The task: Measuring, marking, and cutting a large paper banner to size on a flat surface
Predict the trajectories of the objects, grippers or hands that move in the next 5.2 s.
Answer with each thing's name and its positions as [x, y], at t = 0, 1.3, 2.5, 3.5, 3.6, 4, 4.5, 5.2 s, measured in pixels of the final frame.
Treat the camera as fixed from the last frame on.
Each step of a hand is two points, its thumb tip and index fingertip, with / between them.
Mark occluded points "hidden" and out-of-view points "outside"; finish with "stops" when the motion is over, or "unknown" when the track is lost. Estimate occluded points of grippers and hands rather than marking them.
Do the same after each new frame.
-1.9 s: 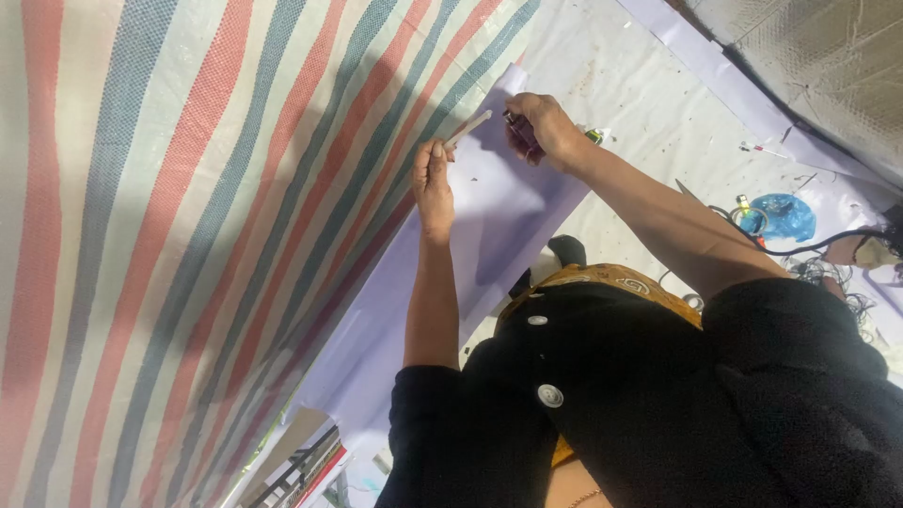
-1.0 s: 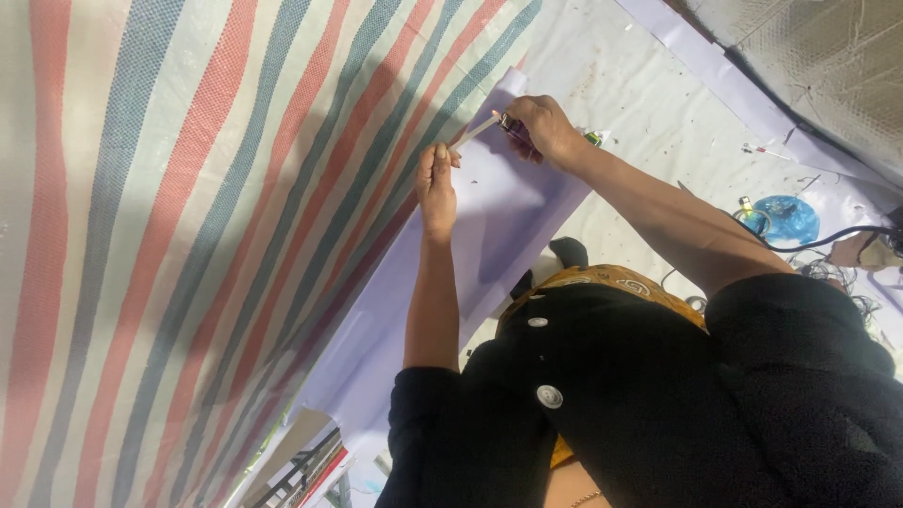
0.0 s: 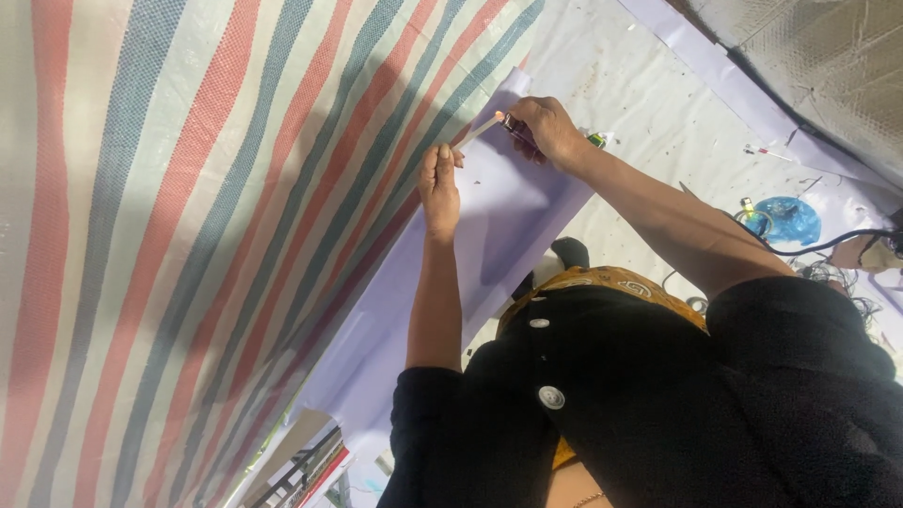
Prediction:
translucent hot glue stick: [474, 134] [466, 108] [509, 122] [492, 120] [492, 120] [490, 100] hidden hidden
purple lighter: [521, 133] [491, 118] [521, 85] [504, 95] [501, 95] [495, 79] [493, 71] [493, 70]
large white paper sheet: [439, 268] [439, 268] [453, 249] [448, 255] [448, 256] [451, 251] stops
left hand: [443, 147]/[456, 160] [453, 143]/[456, 133] [481, 136]/[485, 128] [483, 133]/[481, 129] [484, 134]/[482, 128] [482, 121]/[478, 120] [477, 129]/[494, 89] [487, 133]/[498, 92]
right hand: [512, 111]/[508, 133] [459, 122]/[468, 117] [532, 76]/[528, 86] [521, 82]/[530, 88] [521, 79]/[530, 91] [522, 74]/[528, 77] [510, 74]/[524, 75] [501, 82]/[526, 73]

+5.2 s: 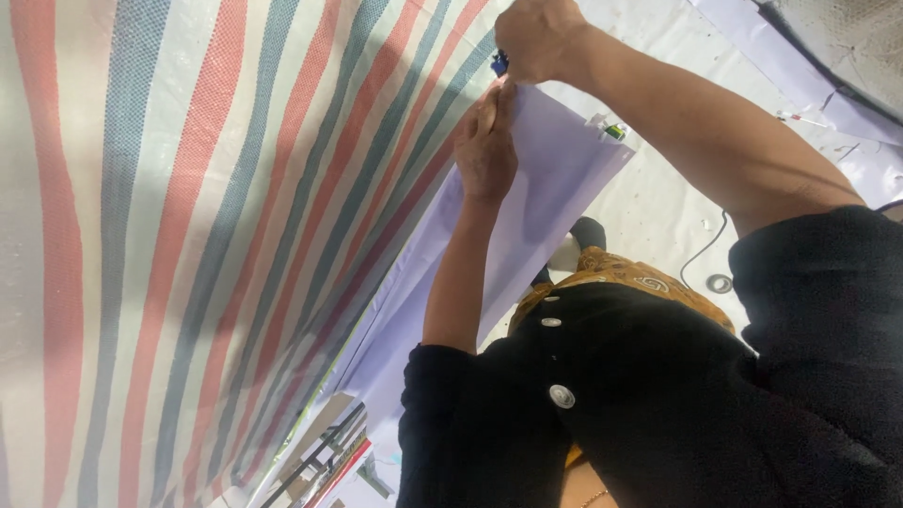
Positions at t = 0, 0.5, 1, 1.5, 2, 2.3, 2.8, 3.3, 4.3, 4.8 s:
translucent hot glue stick: hidden hidden [596, 166] [586, 164] [590, 164] [591, 165] [600, 169] [601, 163] [513, 200] [523, 192]
purple lighter: [501, 62] [568, 108] [642, 158] [651, 159] [651, 154] [649, 152] [656, 155] [658, 153] [558, 202] [568, 186]
large white paper sheet: [463, 254] [467, 249] [474, 247] [479, 248] [475, 252] [476, 253] [479, 254] [477, 249] [483, 269] [483, 263]
left hand: [497, 128]/[507, 86] [494, 122]/[506, 83] [497, 131]/[503, 85] [513, 142]/[502, 87] [535, 144]/[498, 86] [539, 148]/[498, 84] [490, 107]/[500, 100] [466, 102]/[465, 86] [422, 313]/[417, 296] [415, 301]/[411, 290]

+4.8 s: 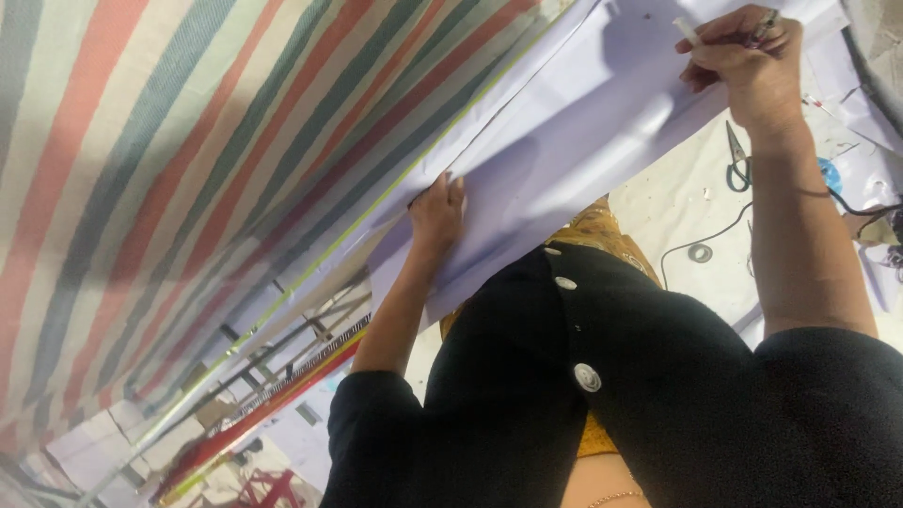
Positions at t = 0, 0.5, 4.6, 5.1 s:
purple lighter: [768, 25] [752, 22] hidden outside
large white paper sheet: [571, 141] [594, 130] [572, 130] [555, 129]
left hand: [460, 182]/[449, 173] [453, 201]/[451, 202] [475, 121]/[498, 83] [481, 99]/[472, 96]

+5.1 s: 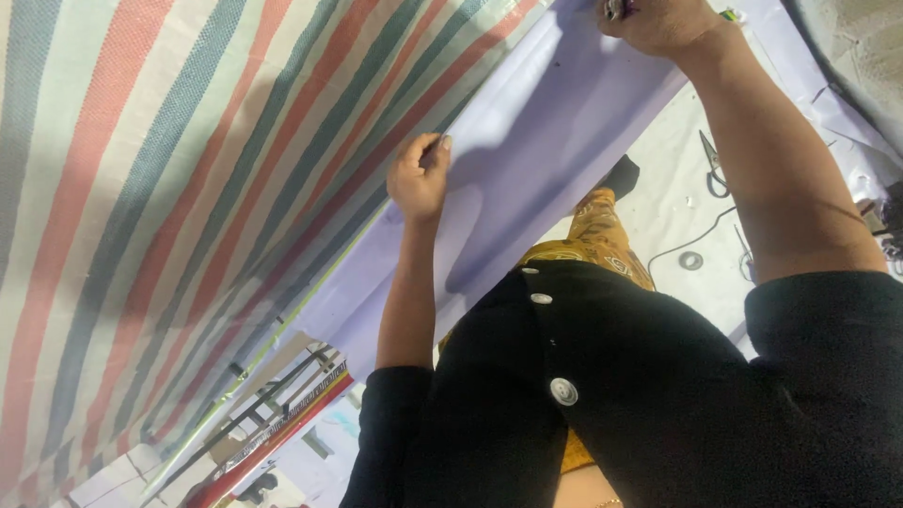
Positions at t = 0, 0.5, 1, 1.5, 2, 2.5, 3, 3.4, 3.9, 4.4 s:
translucent hot glue stick: hidden hidden hidden hidden [483, 124] [407, 167] [411, 145] [420, 155] [429, 155] [432, 156]
purple lighter: [617, 8] [584, 46] [549, 86] [549, 90] [519, 106] [436, 128] [467, 128] [479, 151] [472, 158] [468, 155]
large white paper sheet: [519, 162] [516, 166] [508, 178] [505, 177] [503, 185] [497, 201] stops
left hand: [447, 141]/[439, 139] [441, 146]/[444, 135] [437, 149]/[439, 134] [423, 161]/[434, 138] [434, 158]/[431, 149] [397, 175]/[406, 181] [402, 172]/[418, 164] [408, 182]/[422, 189] [415, 182]/[429, 186] [417, 183]/[432, 187]
right hand: [607, 17]/[625, 18] [601, 36]/[602, 30] [535, 89]/[535, 92] [546, 90]/[535, 92] [497, 131]/[488, 124] [406, 155]/[421, 161] [429, 147]/[445, 125] [469, 116]/[457, 148] [462, 131]/[458, 163] [455, 131]/[460, 160]

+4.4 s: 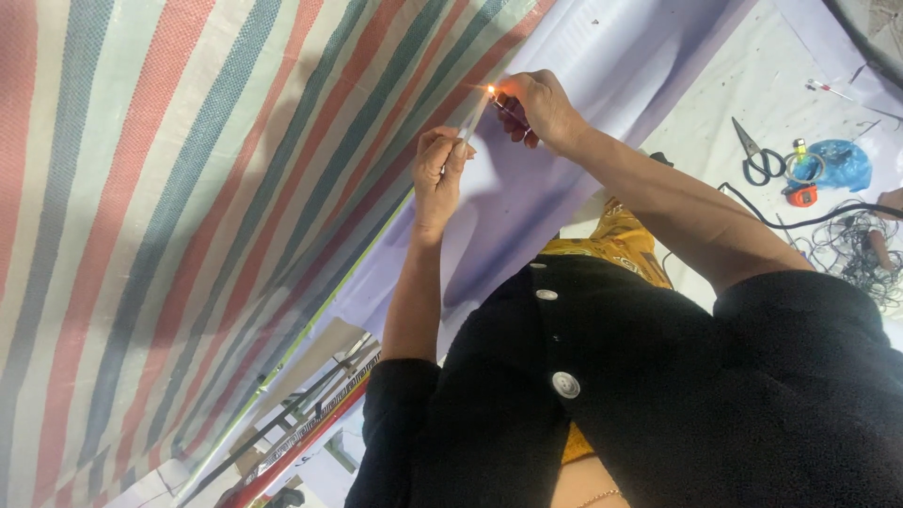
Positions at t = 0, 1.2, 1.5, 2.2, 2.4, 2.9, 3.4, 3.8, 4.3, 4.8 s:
translucent hot glue stick: [474, 119] [474, 122] [475, 119] [493, 76] [512, 45] [486, 93] [481, 116] [480, 116] [478, 107] [474, 36]
purple lighter: [512, 113] [511, 114] [510, 112] [526, 93] [559, 55] [518, 77] [492, 95] [494, 104] [497, 99] [509, 37]
large white paper sheet: [543, 162] [543, 162] [543, 162] [543, 162] [543, 162] [552, 151] [551, 147] [549, 144] stops
left hand: [460, 146]/[474, 154] [463, 148]/[473, 156] [462, 146]/[473, 155] [464, 137]/[450, 117] [472, 135]/[466, 121] [469, 127]/[474, 125] [469, 130]/[474, 127] [463, 126]/[470, 129] [463, 122]/[466, 127] [461, 120]/[460, 124]
right hand: [499, 87]/[504, 118] [506, 90]/[508, 117] [503, 77]/[503, 115] [481, 95]/[481, 99] [511, 59]/[522, 66] [526, 83]/[496, 83] [511, 80]/[509, 91] [507, 85]/[511, 94] [511, 68]/[520, 80] [525, 35]/[536, 49]

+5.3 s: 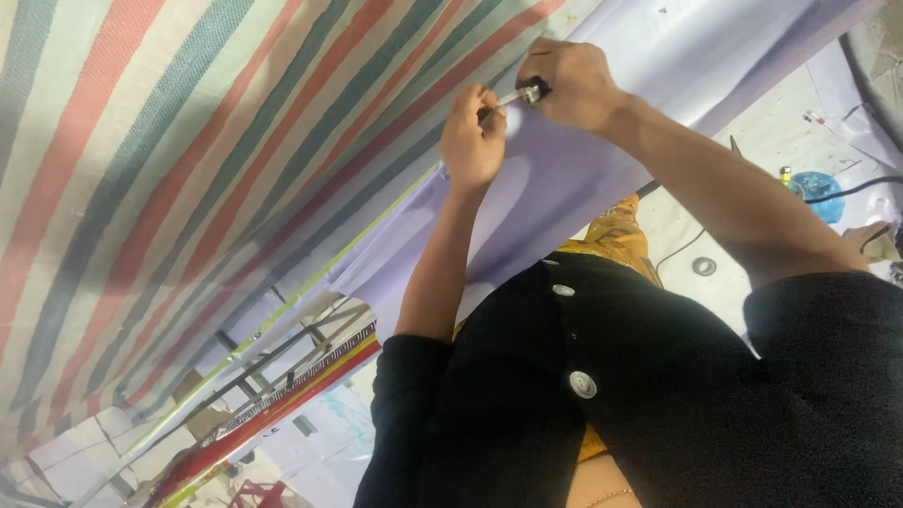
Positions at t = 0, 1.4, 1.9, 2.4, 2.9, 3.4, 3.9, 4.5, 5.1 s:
translucent hot glue stick: [511, 97] [496, 81] [518, 124] [540, 169] [564, 217] [365, 252] [336, 238] [338, 221] [308, 249]
purple lighter: [536, 90] [516, 80] [536, 125] [557, 173] [580, 223] [381, 249] [352, 237] [354, 222] [333, 259]
large white paper sheet: [593, 152] [583, 164] [544, 193] [533, 213] [519, 242] [470, 250] [463, 254] [447, 261] [414, 276]
left hand: [497, 116]/[492, 105] [475, 161]/[498, 120] [366, 270]/[352, 259] [338, 280]/[324, 286] [319, 276]/[316, 275] [320, 270]/[312, 277] [315, 274]/[318, 272] [310, 283]/[314, 273] [312, 287]/[315, 282]
right hand: [544, 94]/[524, 90] [506, 79]/[500, 66] unknown

